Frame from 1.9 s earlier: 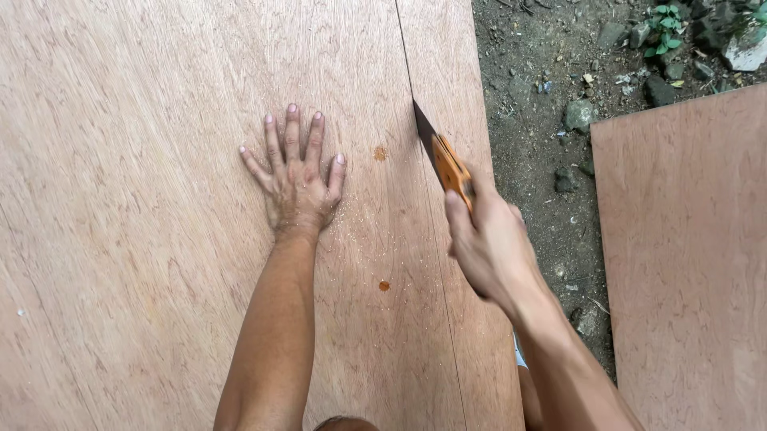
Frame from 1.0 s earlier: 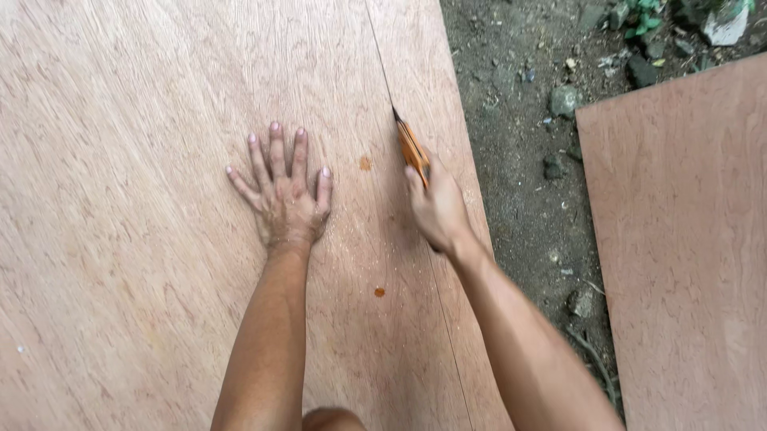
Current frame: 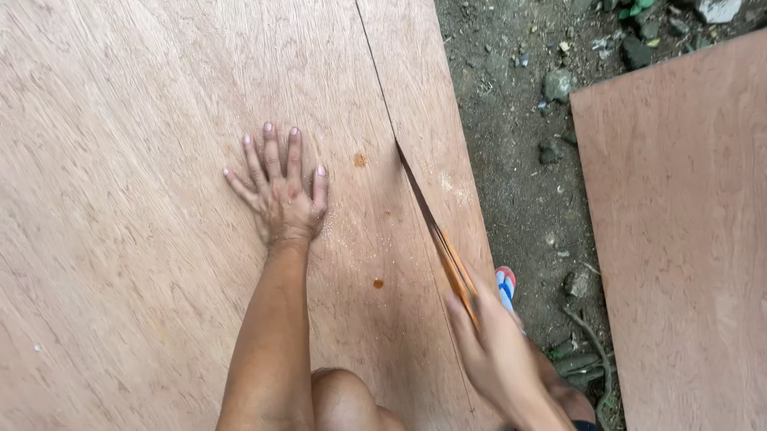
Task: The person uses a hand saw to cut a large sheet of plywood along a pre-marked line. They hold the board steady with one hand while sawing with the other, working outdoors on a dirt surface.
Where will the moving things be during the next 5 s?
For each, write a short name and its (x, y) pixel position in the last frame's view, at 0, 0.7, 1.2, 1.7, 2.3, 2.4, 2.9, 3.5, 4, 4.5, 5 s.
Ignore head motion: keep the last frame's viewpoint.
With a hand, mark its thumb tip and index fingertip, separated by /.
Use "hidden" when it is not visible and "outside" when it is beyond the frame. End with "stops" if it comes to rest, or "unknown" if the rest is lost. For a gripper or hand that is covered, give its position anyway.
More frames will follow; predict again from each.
hand saw with orange handle: (439, 239) (442, 250) (398, 157) (397, 167) (442, 244) (449, 259) (432, 252) (423, 229) (386, 140) (403, 176) (469, 309)
right hand: (455, 299)/(465, 262) (453, 291)/(463, 263) (410, 210)/(415, 189) (400, 195)/(408, 171) (453, 313)/(472, 276) (450, 303)/(469, 260) (442, 319)/(455, 269) (439, 299)/(450, 262) (393, 179)/(399, 152) (413, 225)/(422, 200) (475, 340)/(484, 305)

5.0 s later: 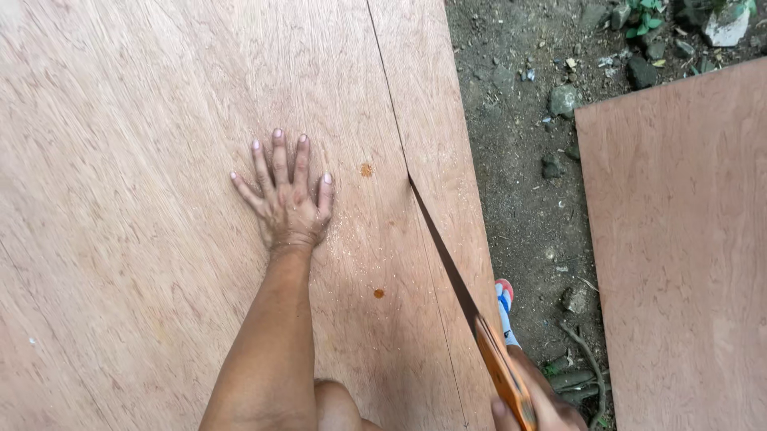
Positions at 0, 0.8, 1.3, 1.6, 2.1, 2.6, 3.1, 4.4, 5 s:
hand saw with orange handle: (477, 321) (441, 240) (475, 340) (411, 174) (416, 170) (419, 166) (425, 165) (429, 211) (419, 175)
right hand: (483, 353)/(492, 317) (444, 282)/(454, 261) (468, 361)/(480, 321) (423, 222)/(430, 198) (413, 195)/(428, 166) (413, 191)/(438, 150) (419, 187)/(433, 166) (440, 260)/(443, 238) (426, 220)/(432, 201)

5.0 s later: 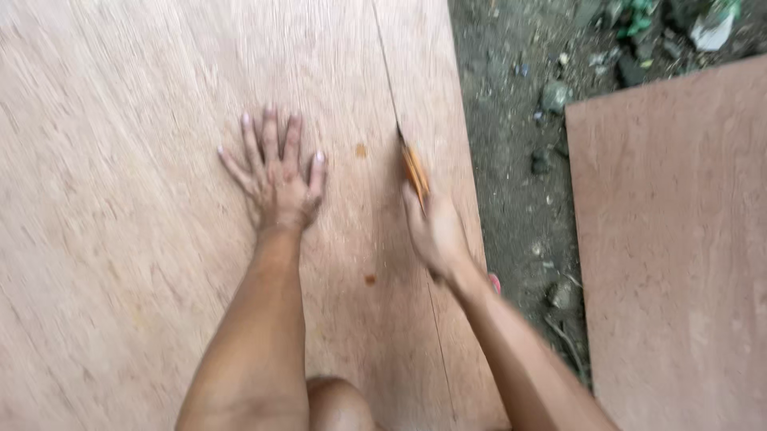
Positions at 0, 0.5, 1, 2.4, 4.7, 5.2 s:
hand saw with orange handle: (412, 166) (424, 189) (413, 190) (401, 191) hidden (411, 192)
left hand: (323, 157)/(296, 113) (324, 156)/(296, 111) (316, 153)/(288, 110) (304, 152)/(274, 107) (330, 330)/(291, 317) (342, 321)/(306, 307)
right hand: (418, 212)/(425, 193) (415, 214)/(425, 184) (414, 241)/(432, 207) (403, 242)/(419, 213) unknown

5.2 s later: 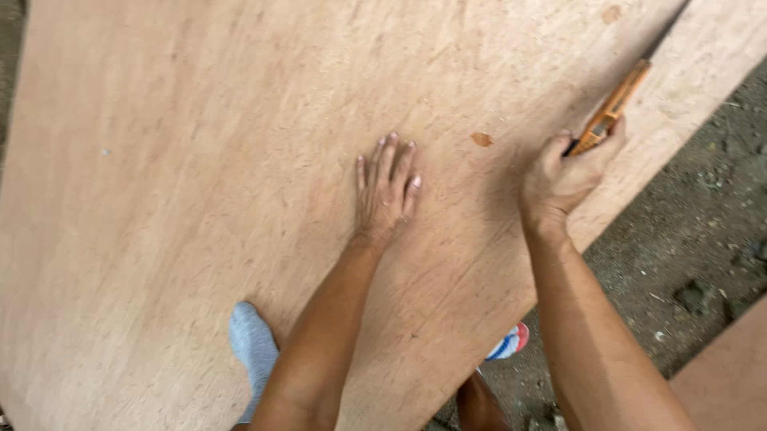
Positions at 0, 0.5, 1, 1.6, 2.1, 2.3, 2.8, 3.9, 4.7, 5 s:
hand saw with orange handle: (627, 86) (591, 141) (605, 128) (591, 152) (606, 119) (625, 97) (629, 90) (629, 130) (654, 55) (613, 143)
left hand: (423, 170)/(412, 129) (444, 118)/(427, 66) (440, 117)/(432, 63) (436, 119)/(423, 73) unknown
right hand: (576, 118)/(640, 85) (574, 130)/(635, 103) (579, 132)/(636, 107) (581, 126)/(600, 123) (573, 131)/(630, 116) (574, 136)/(622, 122) (574, 128)/(629, 118) (583, 169)/(626, 160) (620, 66)/(683, 52) (566, 201)/(614, 186)

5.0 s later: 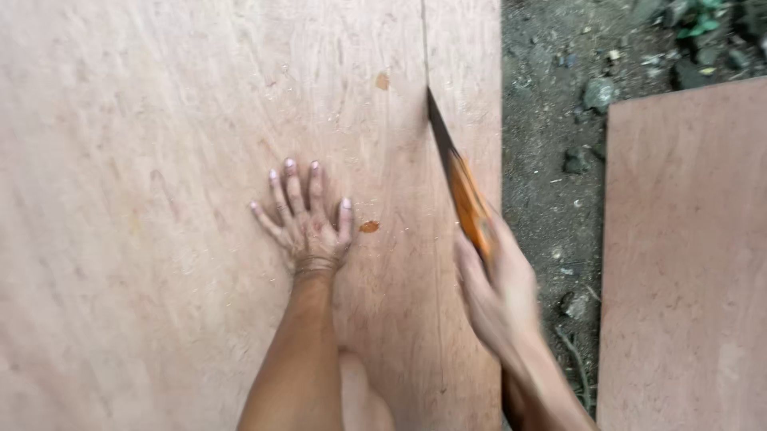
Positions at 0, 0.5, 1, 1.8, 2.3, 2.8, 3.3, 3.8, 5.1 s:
hand saw with orange handle: (459, 177) (437, 110) (435, 109) (437, 108) (459, 150) (454, 156) (446, 145) (441, 138) (439, 141)
right hand: (464, 246)/(483, 203) (431, 159)/(442, 129) (434, 167)/(451, 139) (428, 141)/(441, 116) (461, 219)/(474, 190) (453, 212)/(469, 180) (452, 213)/(462, 187) (434, 168)/(458, 131) (440, 202)/(457, 178)

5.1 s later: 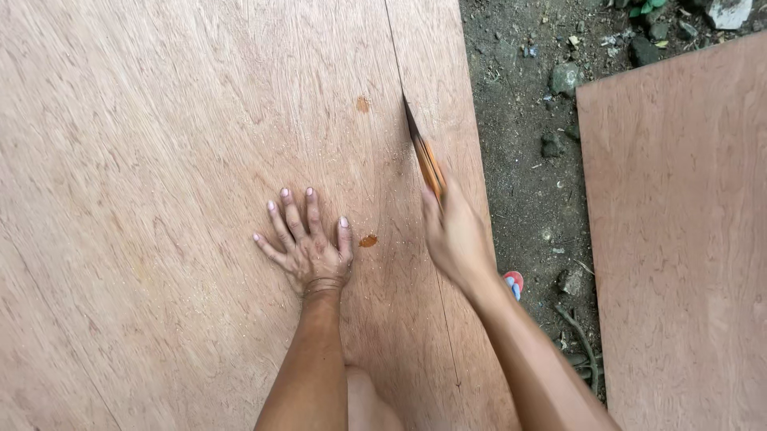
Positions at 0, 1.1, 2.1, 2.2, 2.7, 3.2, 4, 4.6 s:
hand saw with orange handle: (423, 151) (408, 110) (451, 218) (472, 256) (419, 137) (421, 135) (414, 130) (424, 156)
right hand: (433, 208)/(445, 183) (405, 130)/(418, 106) (458, 260)/(467, 233) (460, 269)/(471, 236) (422, 182)/(435, 152) (425, 172)/(438, 140) (421, 177)/(431, 145) (428, 199)/(439, 176)

